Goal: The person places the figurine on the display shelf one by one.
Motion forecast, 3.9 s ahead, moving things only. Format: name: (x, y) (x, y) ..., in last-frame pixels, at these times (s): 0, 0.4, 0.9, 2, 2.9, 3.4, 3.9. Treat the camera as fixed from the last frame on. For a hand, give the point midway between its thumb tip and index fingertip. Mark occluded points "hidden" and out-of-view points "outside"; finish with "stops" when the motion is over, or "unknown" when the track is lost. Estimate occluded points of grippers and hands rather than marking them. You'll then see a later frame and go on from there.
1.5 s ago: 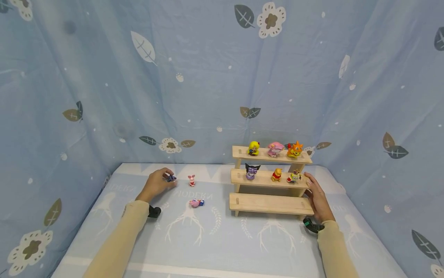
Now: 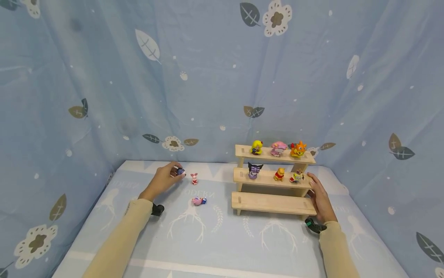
dark blue and white figurine: (180, 171) (184, 167) (191, 168) (199, 169) (212, 178) (224, 183) (236, 190)
left hand: (181, 172) (184, 167) (190, 168) (198, 169) (211, 178) (223, 184) (235, 191)

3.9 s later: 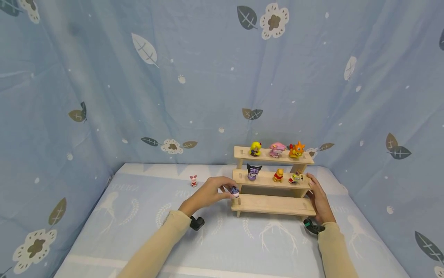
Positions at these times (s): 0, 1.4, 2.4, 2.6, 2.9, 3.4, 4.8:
dark blue and white figurine: (235, 192) (251, 202) stops
left hand: (234, 193) (253, 205) (254, 202) (251, 201) (234, 195) (210, 196) (199, 201)

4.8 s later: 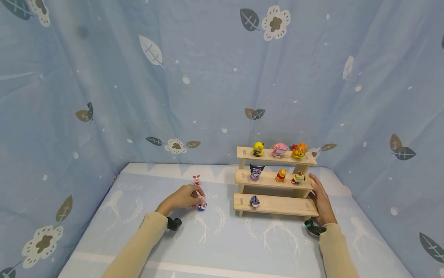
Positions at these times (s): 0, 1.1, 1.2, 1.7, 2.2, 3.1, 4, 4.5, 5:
pink and purple figurine with blue base: (201, 203) (203, 201) (204, 199) (209, 191) (211, 192) (218, 190) (229, 187) (237, 186) (251, 188)
left hand: (201, 200) (204, 201) (205, 200) (210, 193) (212, 193) (220, 191) (230, 188) (238, 188) (253, 189)

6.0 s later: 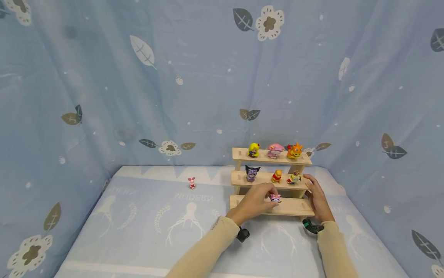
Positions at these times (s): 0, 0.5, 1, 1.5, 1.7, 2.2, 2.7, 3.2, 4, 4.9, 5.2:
left hand: (276, 201) (279, 202) (279, 203) (280, 203) (279, 203) (278, 202) (266, 192) (251, 187) (222, 184) (192, 180) (192, 180)

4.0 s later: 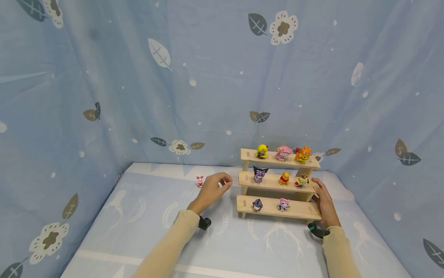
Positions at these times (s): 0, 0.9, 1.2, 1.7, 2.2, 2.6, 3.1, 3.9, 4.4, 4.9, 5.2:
small pink Piglet figurine: (200, 181) (199, 178) (199, 178) (200, 182) (200, 182) (201, 182) (206, 179) (220, 178) (231, 178) (246, 182) (255, 186)
left hand: (230, 183) (201, 178) (201, 179) (200, 181) (200, 180) (200, 179) (205, 176) (222, 175) (232, 176) (247, 179) (257, 183)

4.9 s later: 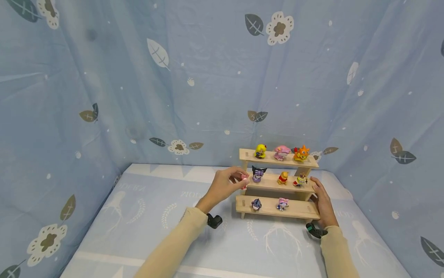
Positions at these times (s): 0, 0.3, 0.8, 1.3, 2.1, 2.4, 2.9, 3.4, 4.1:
small pink Piglet figurine: (245, 182) (254, 186) (271, 190) (283, 192) (295, 198) (298, 198) (300, 203) stops
left hand: (246, 179) (256, 182) (274, 188) (286, 192) (299, 197) (301, 198) (302, 202) stops

